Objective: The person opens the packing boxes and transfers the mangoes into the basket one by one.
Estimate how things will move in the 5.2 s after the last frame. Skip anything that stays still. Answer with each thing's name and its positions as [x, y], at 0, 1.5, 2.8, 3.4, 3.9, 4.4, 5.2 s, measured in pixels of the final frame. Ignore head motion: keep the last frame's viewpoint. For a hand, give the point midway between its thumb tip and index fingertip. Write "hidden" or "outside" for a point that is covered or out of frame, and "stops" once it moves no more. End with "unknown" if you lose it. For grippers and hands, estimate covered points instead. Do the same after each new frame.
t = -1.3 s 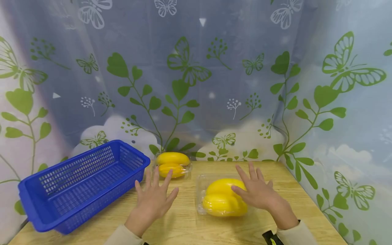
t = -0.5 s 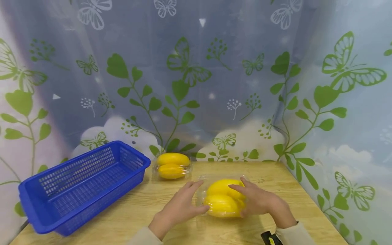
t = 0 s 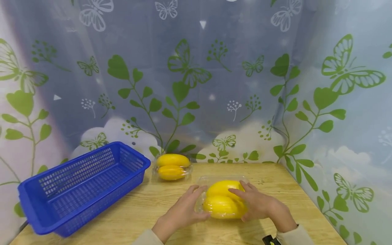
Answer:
yellow mango: [224, 207] [219, 205] [218, 205] [218, 204] stops
left hand: [210, 197] [205, 197] [205, 197] [204, 198] [203, 198] [202, 197] [201, 196]
right hand: [234, 201] [231, 198] [228, 199] [228, 198] [227, 197] [225, 198] [231, 196]

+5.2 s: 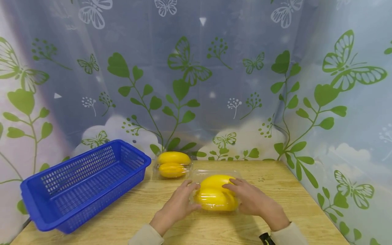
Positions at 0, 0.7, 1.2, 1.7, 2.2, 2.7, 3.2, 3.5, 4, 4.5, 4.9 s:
right hand: [231, 193] [244, 182] [242, 183] [239, 183] [238, 184] [236, 184] [237, 184] [237, 185] [235, 186] [236, 189] [235, 191]

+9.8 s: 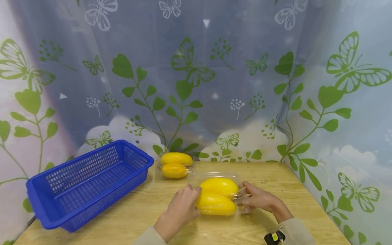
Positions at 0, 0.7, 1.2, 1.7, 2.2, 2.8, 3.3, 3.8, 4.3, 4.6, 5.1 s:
clear plastic clamshell box: [217, 194] [217, 194] [217, 195] [216, 195] [216, 195] [216, 194] [216, 194] [216, 191] [215, 187] [215, 186] [214, 184]
left hand: [197, 197] [196, 199] [196, 201] [195, 201] [196, 195] [198, 184] [198, 176] [195, 165] [191, 154] [189, 152] [190, 164]

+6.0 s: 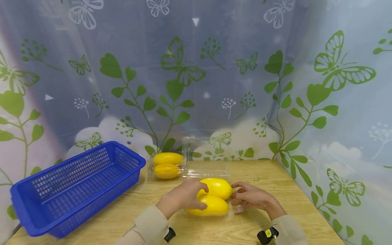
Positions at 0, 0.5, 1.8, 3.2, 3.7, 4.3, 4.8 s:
clear plastic clamshell box: [207, 184] [207, 184] [208, 183] [212, 186] [214, 187] stops
yellow mango: [206, 205] [206, 205] [210, 202] [203, 191] [198, 187] [193, 184] [188, 183]
left hand: [208, 197] [209, 199] [213, 195] [203, 185] [200, 181] [195, 179] [191, 179]

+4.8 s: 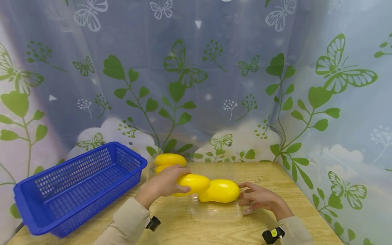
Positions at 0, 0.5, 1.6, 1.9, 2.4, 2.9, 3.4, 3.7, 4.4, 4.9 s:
yellow mango: [189, 184] [186, 184] [177, 182] [174, 181] [172, 181] [168, 178] [159, 174] [157, 173] [150, 172] [144, 170]
left hand: [192, 180] [189, 178] [179, 176] [175, 175] [174, 176] [169, 173] [162, 169] [159, 167] [154, 167] [148, 166]

